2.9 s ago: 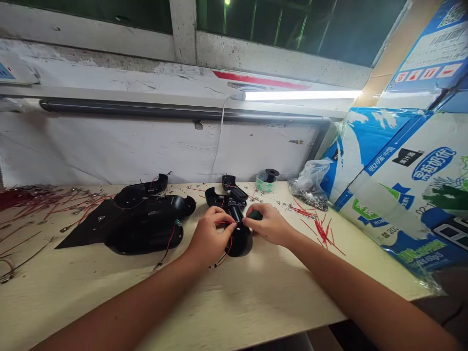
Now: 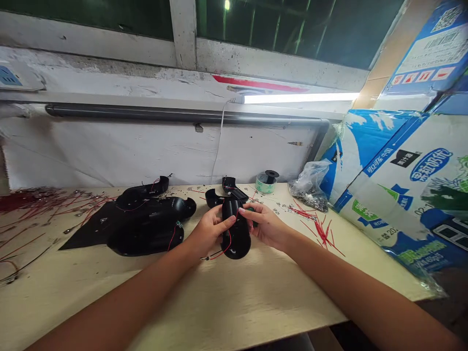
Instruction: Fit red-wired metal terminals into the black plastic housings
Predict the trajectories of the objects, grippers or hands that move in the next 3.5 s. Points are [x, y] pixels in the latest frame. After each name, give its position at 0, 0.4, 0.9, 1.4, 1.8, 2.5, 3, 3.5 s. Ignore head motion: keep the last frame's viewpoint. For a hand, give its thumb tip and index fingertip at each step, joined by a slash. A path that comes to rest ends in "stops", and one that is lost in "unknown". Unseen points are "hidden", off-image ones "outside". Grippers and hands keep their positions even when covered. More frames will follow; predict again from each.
small green-handled tool: [250, 211] [249, 211] [244, 210] [243, 227] stops
left hand: [238, 216]/[237, 207] [238, 220]/[238, 210] [231, 212]/[226, 205] [235, 214]/[230, 203] stops
right hand: [240, 209]/[242, 211] [239, 215]/[241, 210] [241, 209]/[242, 209] [233, 217]/[236, 217] stops

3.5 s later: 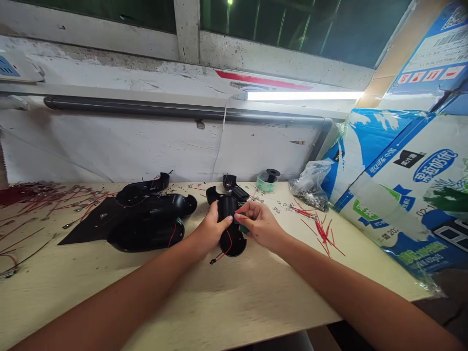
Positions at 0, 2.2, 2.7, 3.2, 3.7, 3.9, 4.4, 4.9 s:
black plastic housing with red wires: [213, 195] [213, 195] [213, 195] [213, 195] [227, 199] [229, 200] [256, 235] [239, 238]
small green-handled tool: [244, 226] hidden hidden [275, 234] hidden hidden hidden hidden
left hand: [237, 214]/[232, 203] [238, 225]/[244, 230] [234, 228]/[231, 237] [222, 218]/[220, 226] [225, 218]/[222, 228] [223, 216]/[221, 226] [221, 206]/[220, 214] [239, 226]/[238, 207]

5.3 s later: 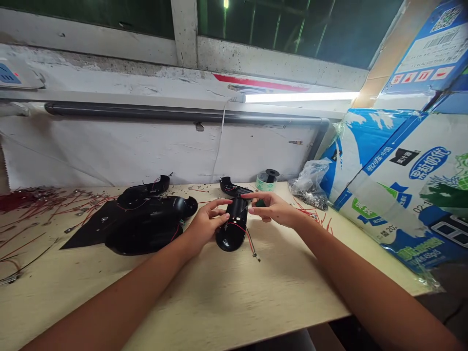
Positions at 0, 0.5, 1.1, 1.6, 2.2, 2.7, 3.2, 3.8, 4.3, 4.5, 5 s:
black plastic housing with red wires: [233, 225] [234, 229] [232, 234] [232, 240] stops
small green-handled tool: [259, 203] [256, 204] [249, 210] [251, 215] [244, 212] [240, 220] [242, 219] [243, 221] [245, 220] [245, 220] [253, 210]
left hand: [234, 213]/[232, 202] [232, 217]/[237, 213] [235, 218]/[236, 217] [238, 217]/[235, 220] [236, 219]/[237, 224] [236, 220]/[236, 225] [238, 219]/[236, 225] [237, 220]/[235, 226] [237, 221]/[236, 225] stops
right hand: [249, 210]/[241, 199] [243, 207]/[243, 208] [234, 209]/[234, 211] [243, 207]/[242, 204] [234, 210]/[233, 209] [232, 214]/[236, 220] [232, 214]/[238, 221] [232, 215]/[239, 224] [231, 217]/[240, 222] [231, 217]/[240, 222] [244, 206]/[244, 204]

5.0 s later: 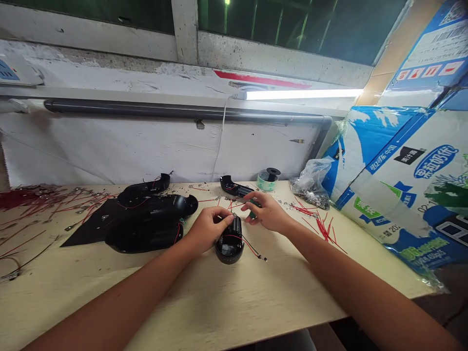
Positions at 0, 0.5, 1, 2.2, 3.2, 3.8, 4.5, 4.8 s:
black plastic housing with red wires: [230, 239] [230, 237] [238, 230] [238, 227] [238, 221] [239, 221] [240, 224] [241, 228]
left hand: [238, 216]/[235, 221] [235, 213]/[232, 217] [231, 210]/[232, 205] [228, 211]/[235, 206] [230, 215]/[235, 213] [231, 215]/[236, 218] [232, 216]/[236, 220] [234, 217]/[237, 222]
right hand: [245, 204]/[244, 203] [235, 221]/[244, 223] [235, 205]/[236, 205] [239, 202]/[237, 197] [241, 197]/[242, 192] [242, 196]/[241, 192] [240, 198]/[235, 191] [239, 200]/[233, 193]

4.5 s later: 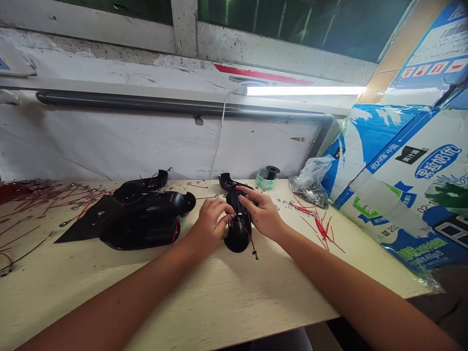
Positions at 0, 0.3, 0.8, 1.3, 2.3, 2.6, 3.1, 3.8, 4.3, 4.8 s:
black plastic housing with red wires: [238, 222] [239, 226] [240, 229] [239, 229] [241, 230] [239, 230] [239, 226] [239, 223] [236, 218] [231, 212]
left hand: [230, 214]/[234, 218] [232, 215]/[235, 220] [235, 219]/[235, 223] [234, 220]/[234, 223] [235, 222]/[235, 224] [234, 222]/[235, 224] [232, 222]/[238, 226] [232, 219]/[234, 217] [236, 209]/[235, 202] [230, 204]/[229, 206]
right hand: [238, 196]/[233, 188] [238, 198]/[231, 191] [235, 202]/[228, 199] [236, 202]/[229, 199] [237, 204]/[229, 202] [237, 204]/[229, 201] [238, 202]/[232, 198] [238, 199]/[233, 195] [239, 195]/[235, 191] [246, 195]/[248, 191]

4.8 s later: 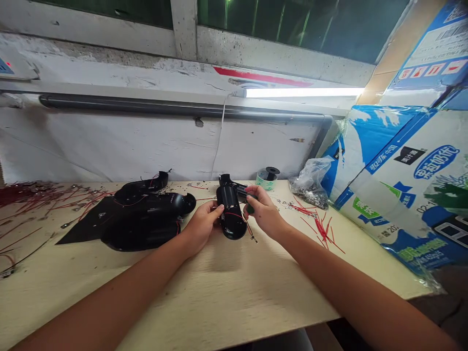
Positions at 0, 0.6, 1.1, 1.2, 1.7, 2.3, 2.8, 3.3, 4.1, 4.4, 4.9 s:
black plastic housing with red wires: [231, 213] [231, 214] [232, 217] [232, 217] [232, 217] [229, 210] [219, 203] [215, 200] [219, 205] [223, 206] [224, 209]
small green-handled tool: [249, 209] [242, 210] [238, 217] [239, 217] [238, 218] [249, 206] [253, 206] [236, 233] [256, 206] [259, 202] [259, 202]
left hand: [230, 205]/[229, 207] [230, 204]/[229, 207] [232, 206]/[232, 209] [233, 206]/[232, 209] [234, 207]/[231, 210] [226, 202]/[225, 203] [217, 199]/[214, 198] [216, 197]/[212, 195] [220, 200]/[217, 192] [225, 203]/[221, 196] [227, 204]/[226, 200]
right hand: [246, 196]/[248, 192] [236, 200]/[235, 197] [232, 205]/[234, 207] [232, 206]/[234, 208] [231, 208]/[234, 211] [241, 195]/[242, 196] [239, 210]/[241, 214] [222, 233]/[224, 240] [243, 198]/[250, 214] [248, 194]/[251, 209] [248, 194]/[251, 208]

